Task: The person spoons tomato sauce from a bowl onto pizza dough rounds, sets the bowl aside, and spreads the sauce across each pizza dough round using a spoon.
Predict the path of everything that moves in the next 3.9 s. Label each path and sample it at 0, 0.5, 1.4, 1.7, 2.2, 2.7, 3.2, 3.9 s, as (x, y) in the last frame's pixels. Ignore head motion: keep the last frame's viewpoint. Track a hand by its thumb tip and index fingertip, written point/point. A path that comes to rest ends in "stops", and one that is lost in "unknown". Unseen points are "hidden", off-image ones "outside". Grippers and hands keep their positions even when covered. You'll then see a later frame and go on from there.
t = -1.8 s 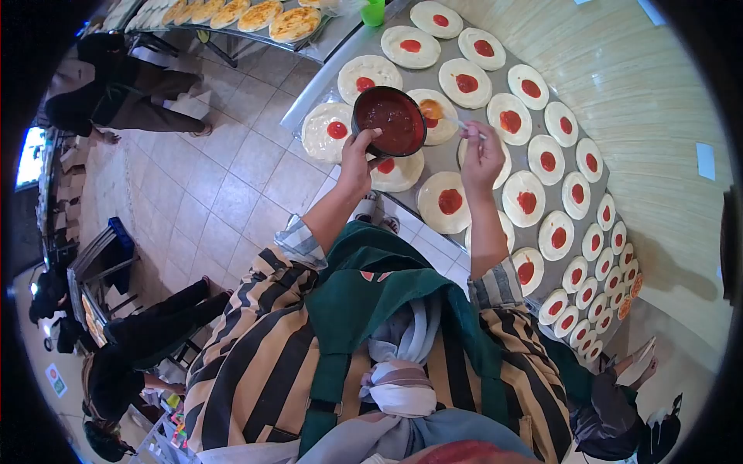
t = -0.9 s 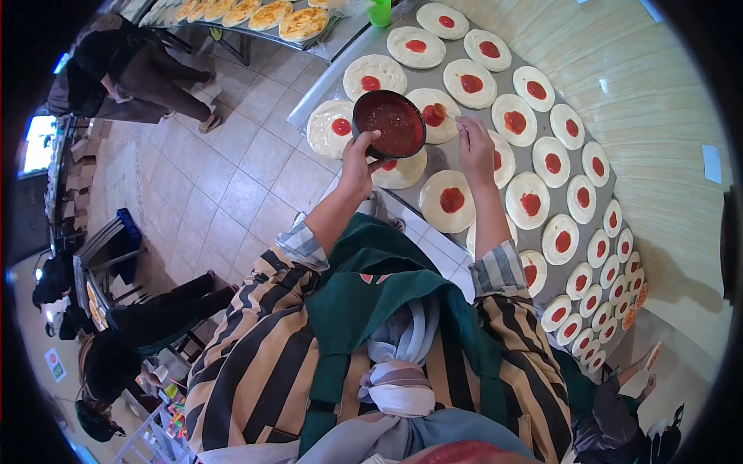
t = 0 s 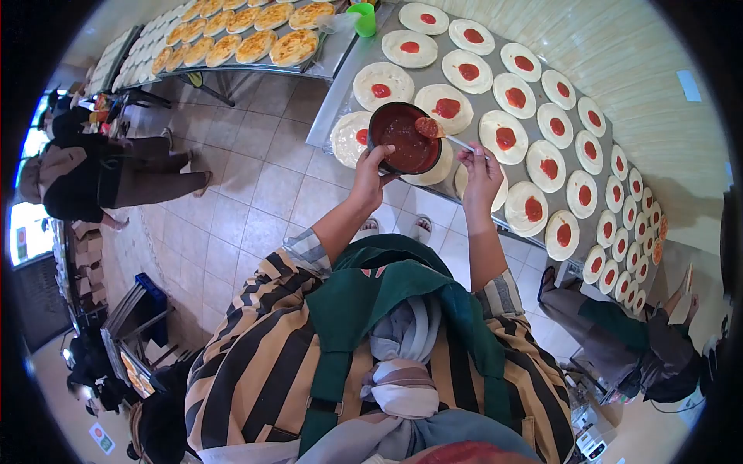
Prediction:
black and red sauce bowl: (404, 138) (377, 149) (383, 154) (378, 153) (363, 148) (336, 147) (309, 158) (322, 157)
spoon with white handle: (447, 137) (424, 146) (421, 162) (433, 153) (423, 147) (373, 144) (364, 135) (355, 155)
left hand: (391, 147)/(391, 145) (360, 159)/(365, 156) (365, 164)/(369, 159) (362, 163)/(366, 158) (347, 160)/(351, 155) (323, 161)/(324, 154) (298, 173)/(305, 168) (311, 170)/(312, 166)
right hand: (480, 149)/(471, 143) (460, 159)/(451, 156) (439, 165)/(434, 162) (474, 165)/(465, 161) (442, 159)/(441, 155) (400, 147)/(392, 145) (396, 137)/(388, 135) (366, 154)/(366, 153)

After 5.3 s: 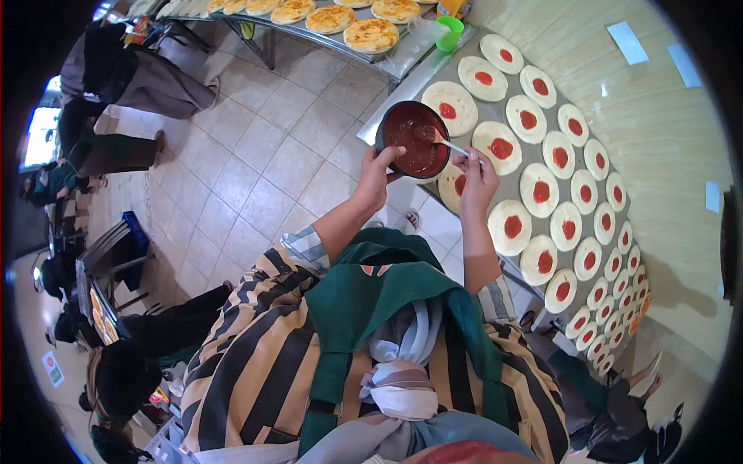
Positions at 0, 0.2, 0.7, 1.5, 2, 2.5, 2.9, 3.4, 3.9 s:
black and red sauce bowl: (413, 140) (426, 130) (413, 116) (434, 105) (417, 103) (457, 100) (465, 85) (466, 71) (472, 67)
spoon with white handle: (448, 144) (457, 132) (470, 108) (474, 116) (471, 106) (481, 111) (492, 99) (510, 76) (501, 78)
left hand: (400, 147)/(398, 144) (411, 138)/(413, 136) (401, 121)/(402, 121) (426, 112)/(419, 111) (406, 110)/(404, 111) (451, 106)/(440, 101) (456, 87)/(448, 90) (459, 69)/(453, 75) (467, 66)/(460, 70)
right hand: (475, 150)/(466, 146) (489, 144)/(480, 140) (481, 115)/(479, 111) (501, 124)/(493, 123) (482, 111)/(480, 108) (503, 115)/(495, 115) (519, 113)/(511, 110) (531, 89)/(526, 86) (513, 82)/(509, 82)

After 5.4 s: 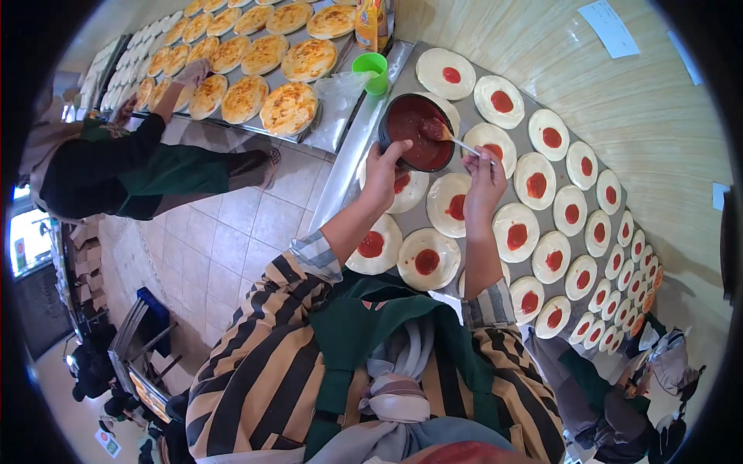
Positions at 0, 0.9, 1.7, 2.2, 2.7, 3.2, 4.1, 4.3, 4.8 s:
black and red sauce bowl: (417, 132) (418, 93) (426, 96) (407, 95) (445, 117) (518, 316) (545, 430) (543, 439) (540, 457)
spoon with white handle: (456, 140) (461, 71) (471, 106) (455, 73) (475, 152) (532, 367) (534, 447) (536, 454) outside
left hand: (407, 142)/(399, 139) (404, 95)/(407, 98) (416, 99)/(414, 100) (391, 98)/(397, 99) (427, 117)/(422, 112) (514, 325)/(512, 301) (558, 432)/(556, 422) (556, 441)/(553, 431) (550, 460)/(547, 453)
right hand: (486, 154)/(478, 148) (472, 73)/(472, 71) (503, 119)/(494, 115) (464, 77)/(464, 72) (480, 185)/(483, 174) (522, 384)/(528, 378) (520, 459)/(525, 457) outside/(528, 463) outside

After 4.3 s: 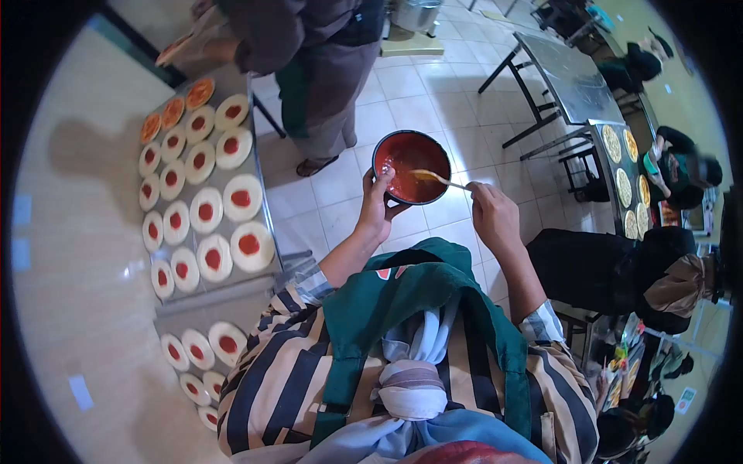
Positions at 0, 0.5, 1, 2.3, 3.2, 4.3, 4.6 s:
black and red sauce bowl: (411, 167) (459, 61) (448, 7) outside outside stops
spoon with white handle: (443, 181) (492, 63) (477, 3) outside outside (500, 79) (484, 145)
left hand: (389, 170)/(383, 166) (448, 51)/(441, 58) (443, 2)/(437, 10) outside outside (585, 120)/(561, 121) (578, 174)/(553, 176)
right hand: (478, 195)/(471, 188) (519, 74)/(514, 68) (499, 12)/(494, 7) outside outside (492, 65)/(494, 71) (478, 123)/(480, 131)

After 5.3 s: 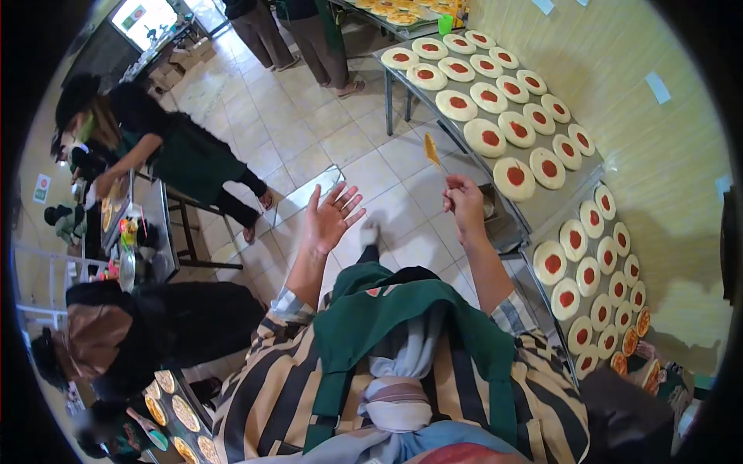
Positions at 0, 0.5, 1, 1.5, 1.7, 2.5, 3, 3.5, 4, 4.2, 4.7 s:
spoon with white handle: (438, 162) (481, 89) (473, 68) (444, 53) (440, 53) (458, 38) (460, 36) (477, 44) (468, 43) (469, 24) (485, 32)
pizza dough round with sauce: (399, 58) (399, 58) (401, 55) (399, 53) (397, 52) (440, 37) (460, 41) (460, 40) (457, 33) (456, 30) (452, 23)
left hand: (315, 186)/(344, 183) (375, 56)/(380, 76) (377, 48)/(396, 53) (376, 40)/(399, 47) (368, 42)/(394, 47) (404, 23)/(440, 29) (425, 18)/(463, 32) (423, 18)/(461, 28) unknown
right hand: (447, 191)/(445, 180) (486, 102)/(487, 98) (480, 76)/(480, 73) (452, 59)/(452, 57) (449, 59)/(449, 57) (469, 43)/(469, 42) (475, 44)/(474, 41) (494, 50)/(491, 47) (484, 48)/(482, 45) (482, 32)/(482, 29) (500, 40)/(499, 38)

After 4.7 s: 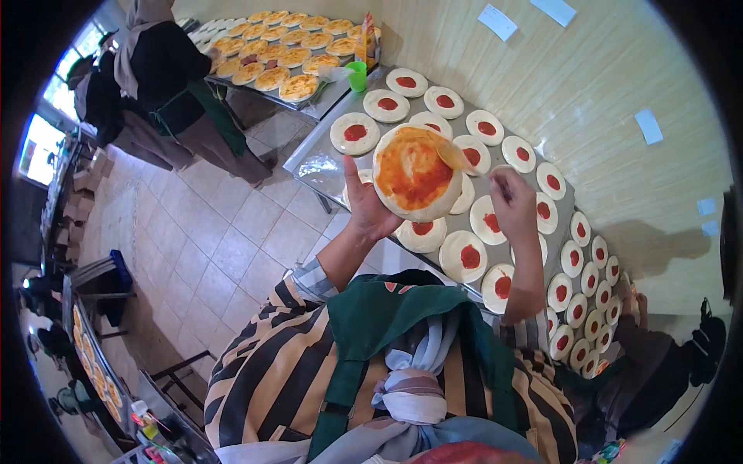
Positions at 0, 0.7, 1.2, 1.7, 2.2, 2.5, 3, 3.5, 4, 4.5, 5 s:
spoon with white handle: (467, 165) (433, 166) (428, 194) (454, 198) (453, 158) (451, 173) (424, 209) (408, 203) (452, 187) (445, 190) (388, 137)
pizza dough round with sauce: (417, 173) (406, 167) (403, 172) (401, 174) (399, 180) (397, 183) (391, 182) (416, 199) (431, 219) (391, 189) (335, 139)
left hand: (339, 157)/(413, 145) (330, 154)/(400, 140) (325, 160)/(395, 145) (323, 166)/(392, 149) unknown
right hand: (494, 185)/(491, 178) (466, 179)/(463, 176) (459, 198)/(457, 192) (487, 207)/(483, 201) (483, 176)/(480, 170) (482, 182)/(481, 173) (461, 201)/(456, 195) (442, 207)/(439, 200) (481, 201)/(479, 194) (470, 204)/(468, 199) (411, 151)/(408, 147)

